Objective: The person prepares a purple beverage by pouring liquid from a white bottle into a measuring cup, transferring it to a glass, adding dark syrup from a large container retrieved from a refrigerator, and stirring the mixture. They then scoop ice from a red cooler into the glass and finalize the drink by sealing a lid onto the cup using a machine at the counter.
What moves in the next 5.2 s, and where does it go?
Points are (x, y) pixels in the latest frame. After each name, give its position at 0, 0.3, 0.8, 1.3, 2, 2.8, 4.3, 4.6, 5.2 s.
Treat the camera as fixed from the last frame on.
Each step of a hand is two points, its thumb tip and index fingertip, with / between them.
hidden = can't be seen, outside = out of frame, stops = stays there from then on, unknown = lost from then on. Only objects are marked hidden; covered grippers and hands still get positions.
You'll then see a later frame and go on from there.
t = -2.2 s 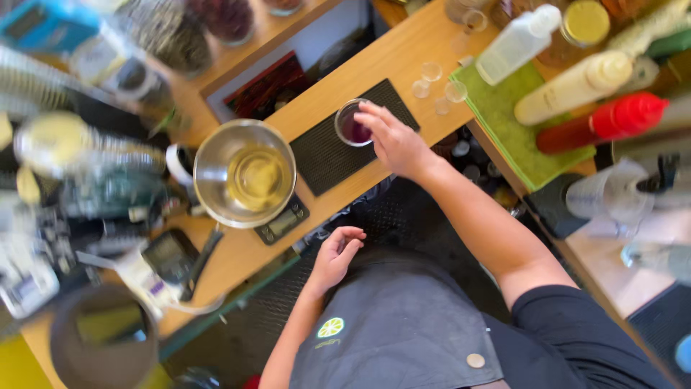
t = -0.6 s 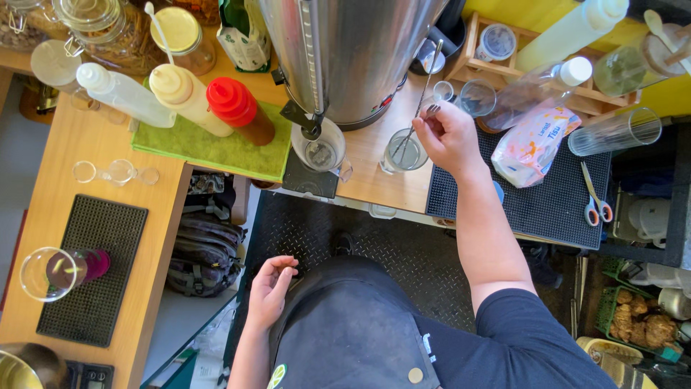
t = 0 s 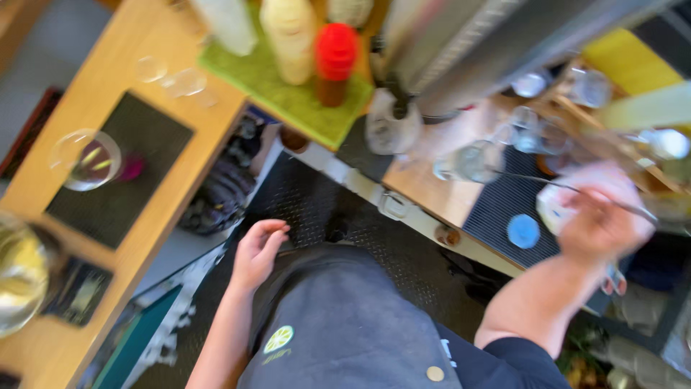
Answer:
clear plastic cup of purple drink: (95, 162) (95, 162) (95, 162) (123, 172) stops
long twisted metal bar spoon: (567, 189) (416, 196) outside (8, 155) outside outside outside outside outside
left hand: (282, 235)/(285, 226) (267, 335)/(284, 316) (137, 347)/(141, 336) (100, 200)/(37, 184) (92, 188)/(49, 173) stops
right hand: (601, 204)/(587, 198) (444, 162)/(437, 163) (3, 202)/(21, 193) (17, 153)/(26, 154) outside outside outside outside outside

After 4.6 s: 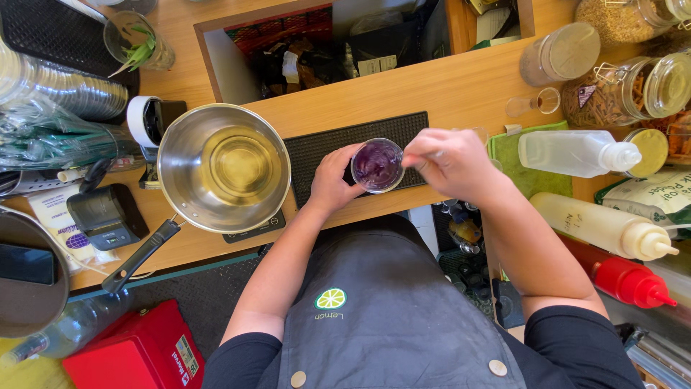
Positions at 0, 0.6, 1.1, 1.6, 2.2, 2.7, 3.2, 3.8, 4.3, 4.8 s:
clear plastic cup of purple drink: (378, 165) (378, 166) (377, 166) (377, 164) (378, 166) (378, 166) (380, 167) (379, 178) (440, 289) outside
long twisted metal bar spoon: (410, 158) (409, 169) (414, 155) (402, 172) (413, 160) (409, 159) (411, 165) (440, 227) outside outside
left hand: (373, 181)/(365, 146) (373, 181)/(365, 146) (373, 182)/(364, 146) (372, 180)/(364, 146) (373, 182)/(364, 146) (374, 182)/(365, 147) (373, 182)/(365, 147) (374, 193)/(361, 144) (419, 281)/(425, 235) (468, 388)/(480, 345)
right hand: (401, 163)/(407, 161) (399, 165)/(407, 165) (408, 162)/(412, 162) (394, 171)/(402, 170) (409, 157)/(413, 158) (400, 167)/(409, 166) (408, 161)/(413, 161) (437, 237)/(443, 233) outside outside

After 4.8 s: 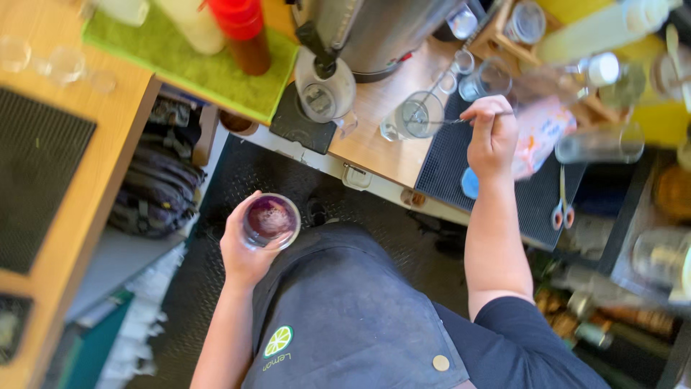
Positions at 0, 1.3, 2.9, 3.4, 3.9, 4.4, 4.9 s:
clear plastic cup of purple drink: (270, 221) outside outside outside outside outside outside
left hand: (288, 235)/(253, 200) outside outside outside outside outside outside
right hand: (492, 115)/(482, 108) outside unknown

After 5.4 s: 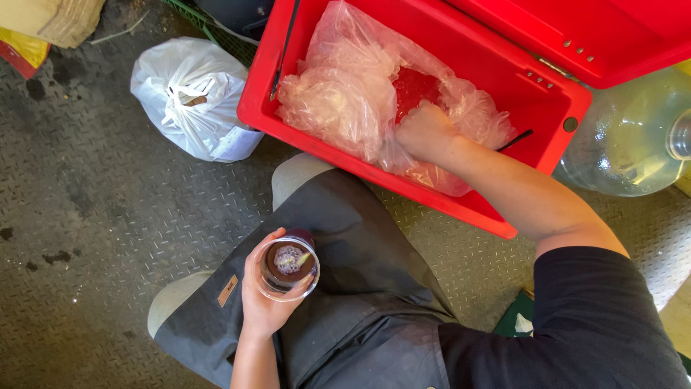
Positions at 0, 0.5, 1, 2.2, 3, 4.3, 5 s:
clear plastic cup of purple drink: (287, 266) (295, 259) (296, 261) (335, 269) (328, 275) (343, 313) outside
red cooler lid: (594, 32) (594, 32) (594, 32) (594, 32) (594, 32) (525, 85) (554, 297)
metal ice scoop: (397, 149) (396, 146) (401, 140) (383, 248) (382, 264) (449, 230) hidden
left hand: (313, 279)/(274, 239) (321, 273)/(282, 233) (321, 276)/(282, 234) (348, 286)/(315, 244) (351, 289)/(312, 248) (365, 337)/(330, 288) outside
right hand: (413, 141)/(416, 141) (409, 140)/(413, 138) (414, 128)/(419, 126) (423, 228)/(436, 217) (431, 245)/(449, 234) (606, 92)/(667, 74) outside

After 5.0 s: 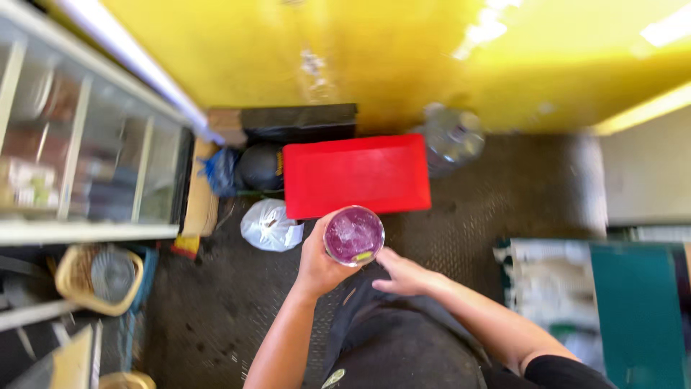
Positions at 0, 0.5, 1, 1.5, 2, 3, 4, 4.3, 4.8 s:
clear plastic cup of purple drink: (353, 237) (581, 368) outside outside outside stops
left hand: (373, 258)/(346, 214) outside/(577, 335) outside outside outside outside outside outside outside
right hand: (375, 284)/(368, 247) (543, 377)/(587, 343) outside outside outside outside outside outside outside

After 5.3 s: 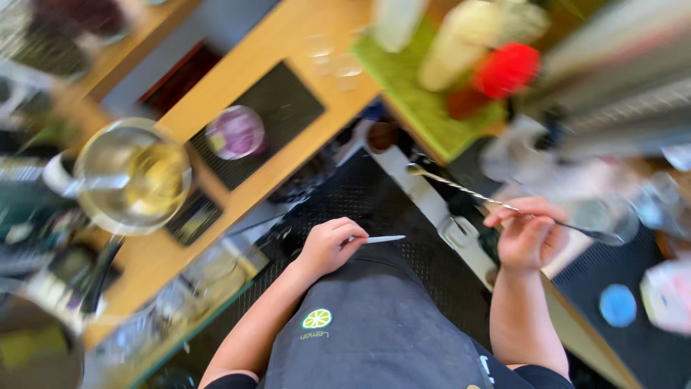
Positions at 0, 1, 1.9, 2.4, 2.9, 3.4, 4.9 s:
long twisted metal bar spoon: (510, 206) (278, 117) (247, 149) (243, 147) (215, 137) (253, 155) hidden
round white cup-sealing sheet: (380, 239) (237, 253) (237, 245) (240, 249) (241, 249) (247, 251) (383, 240)
left hand: (361, 242)/(361, 238) (221, 261)/(218, 258) (221, 255)/(218, 252) (223, 257)/(220, 254) (224, 257)/(220, 254) (229, 257)/(226, 255) (364, 238)/(363, 234)
right hand: (547, 226)/(527, 210) (270, 111)/(276, 114) (234, 144)/(246, 148) (234, 143)/(237, 147) (199, 142)/(203, 143) (244, 152)/(249, 153) (625, 345)/(612, 322)

